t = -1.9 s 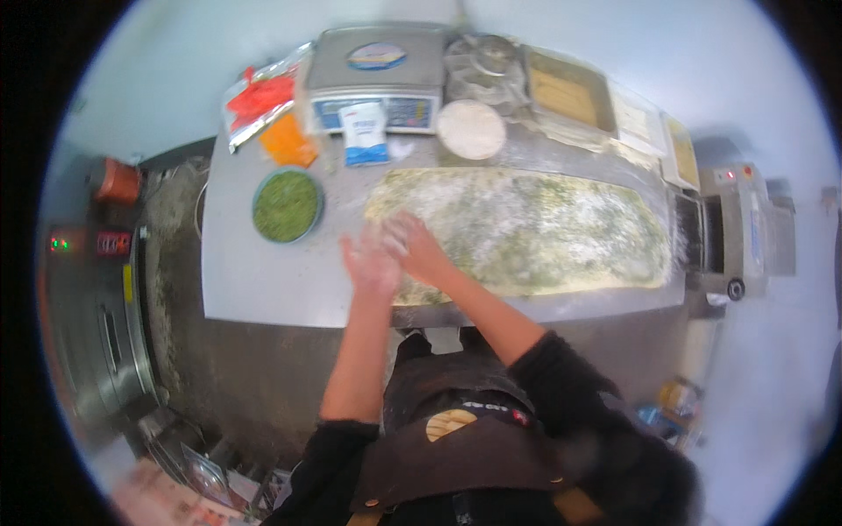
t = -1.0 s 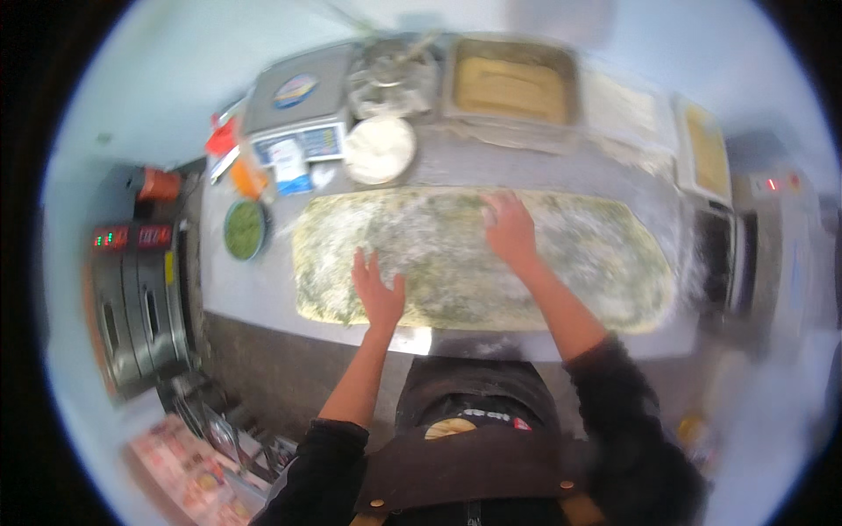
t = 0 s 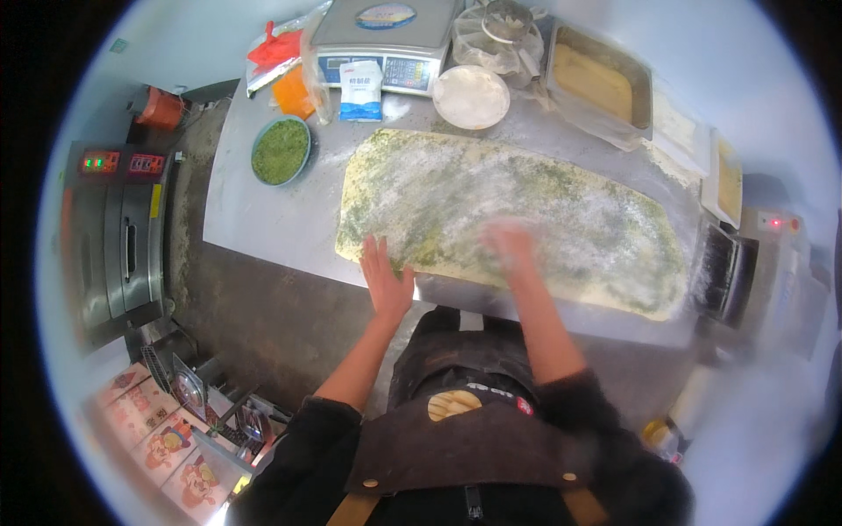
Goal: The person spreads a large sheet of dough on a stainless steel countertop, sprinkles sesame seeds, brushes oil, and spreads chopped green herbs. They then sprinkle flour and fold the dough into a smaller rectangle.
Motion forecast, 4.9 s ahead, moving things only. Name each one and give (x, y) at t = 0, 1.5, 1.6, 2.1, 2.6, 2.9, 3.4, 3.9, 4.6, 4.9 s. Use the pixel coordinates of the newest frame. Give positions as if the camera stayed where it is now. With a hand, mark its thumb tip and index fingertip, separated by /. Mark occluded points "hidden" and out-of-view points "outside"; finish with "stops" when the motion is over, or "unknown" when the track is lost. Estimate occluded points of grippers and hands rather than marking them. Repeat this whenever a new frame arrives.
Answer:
herb-covered dough sheet: (507, 221) (500, 210) (496, 208) (491, 215) (529, 225) (538, 232) (538, 232) (536, 229) (529, 213) (522, 219)
left hand: (407, 268)/(384, 239) (422, 254)/(391, 224) (392, 249)/(351, 238) (372, 237)/(356, 242) (508, 274)/(501, 256) (543, 283)/(537, 254) (494, 227)/(461, 199) (624, 311)/(617, 272) (581, 269)/(572, 265) (582, 284)/(554, 276)
right hand: (493, 222)/(492, 216) (438, 216)/(427, 185) (414, 187)/(402, 157) (388, 159)/(379, 145) (535, 166)/(525, 162) (575, 186)/(565, 179) (662, 276)/(677, 269) (645, 263)/(654, 253) (609, 233)/(617, 206) (602, 249)/(607, 216)

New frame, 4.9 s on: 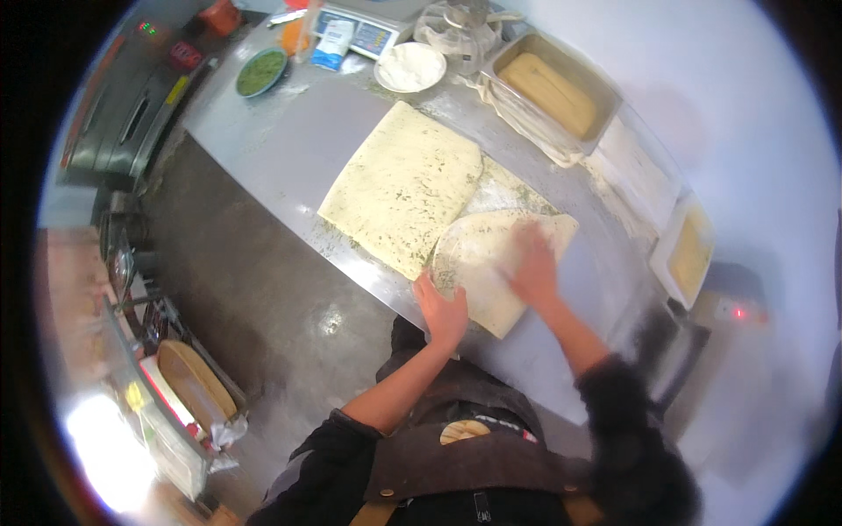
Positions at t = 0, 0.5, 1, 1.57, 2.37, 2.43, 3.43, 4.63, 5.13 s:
herb-covered dough sheet: (445, 220) (437, 216) (442, 214) (500, 249) (490, 247) (491, 247) (496, 249) stops
left hand: (459, 287)/(431, 266) (455, 275)/(419, 239) (360, 219)/(346, 210) (497, 328)/(498, 323) (474, 323)/(497, 295) (481, 328)/(500, 297) (479, 285)/(441, 248) (320, 110)/(308, 87) (348, 102)/(344, 85)
right hand: (501, 263)/(517, 228) (466, 216)/(458, 182) (417, 135)/(398, 128) (569, 238)/(555, 232) (536, 222)/(545, 204) (538, 222)/(546, 203) (505, 263)/(523, 227) (350, 122)/(357, 100) (371, 132)/(397, 111)

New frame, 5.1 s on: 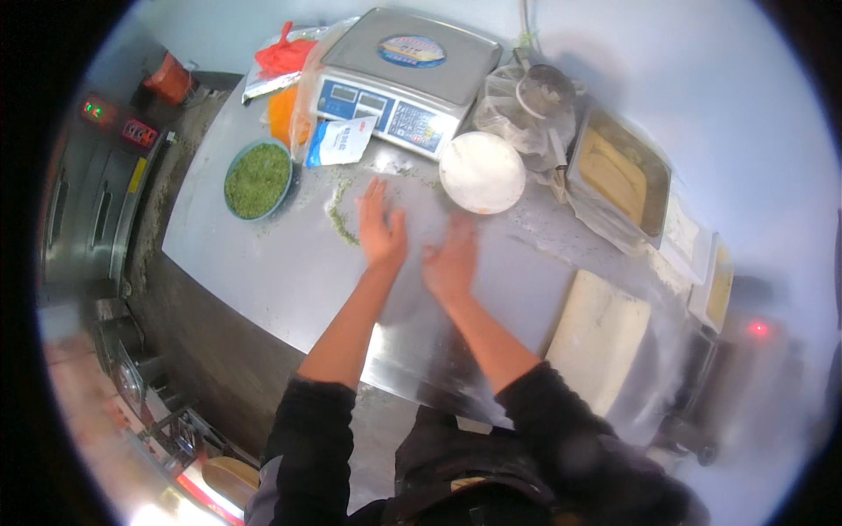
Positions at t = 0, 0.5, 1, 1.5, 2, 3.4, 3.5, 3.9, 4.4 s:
herb-covered dough sheet: (596, 345) (596, 345) (596, 345) (596, 345) (570, 345) (576, 343) (580, 346) (617, 358) (585, 339)
left hand: (396, 213)/(383, 188) (424, 232)/(419, 214) (451, 204)/(455, 205) (498, 283)/(492, 274) (614, 318)/(621, 283) (615, 323)/(612, 298) (621, 326)/(617, 299) (658, 337)/(652, 312) (619, 300)/(615, 273)
right hand: (433, 248)/(460, 218) (511, 226)/(512, 210) (473, 172)/(465, 162) (560, 262)/(556, 241) (662, 375)/(656, 364) (574, 386)/(580, 377) (575, 390)/(578, 381) (624, 388)/(625, 381) (586, 373)/(587, 366)

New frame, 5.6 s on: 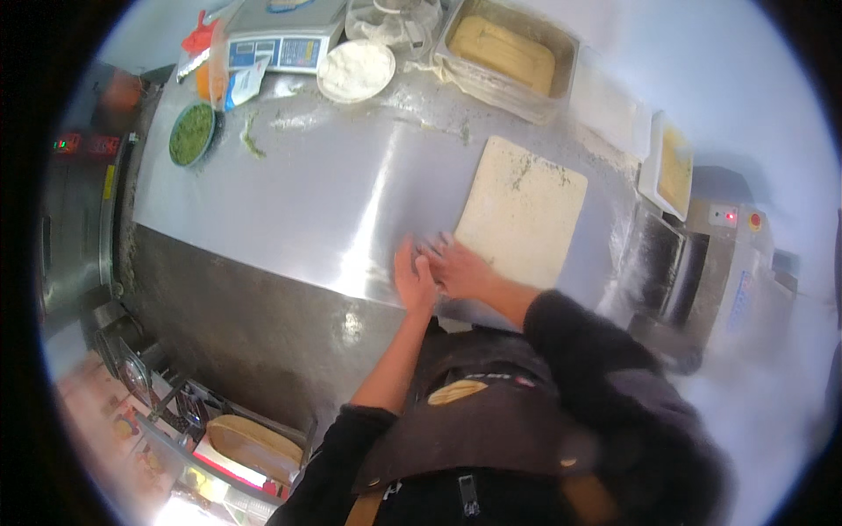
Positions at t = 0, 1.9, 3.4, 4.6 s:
left hand: (419, 256)/(408, 239) (471, 252)/(428, 251) (493, 192)/(468, 159) (503, 246)/(510, 193)
right hand: (435, 288)/(421, 257) (482, 179)/(465, 138) (528, 187)/(539, 154) (504, 238)/(527, 200)

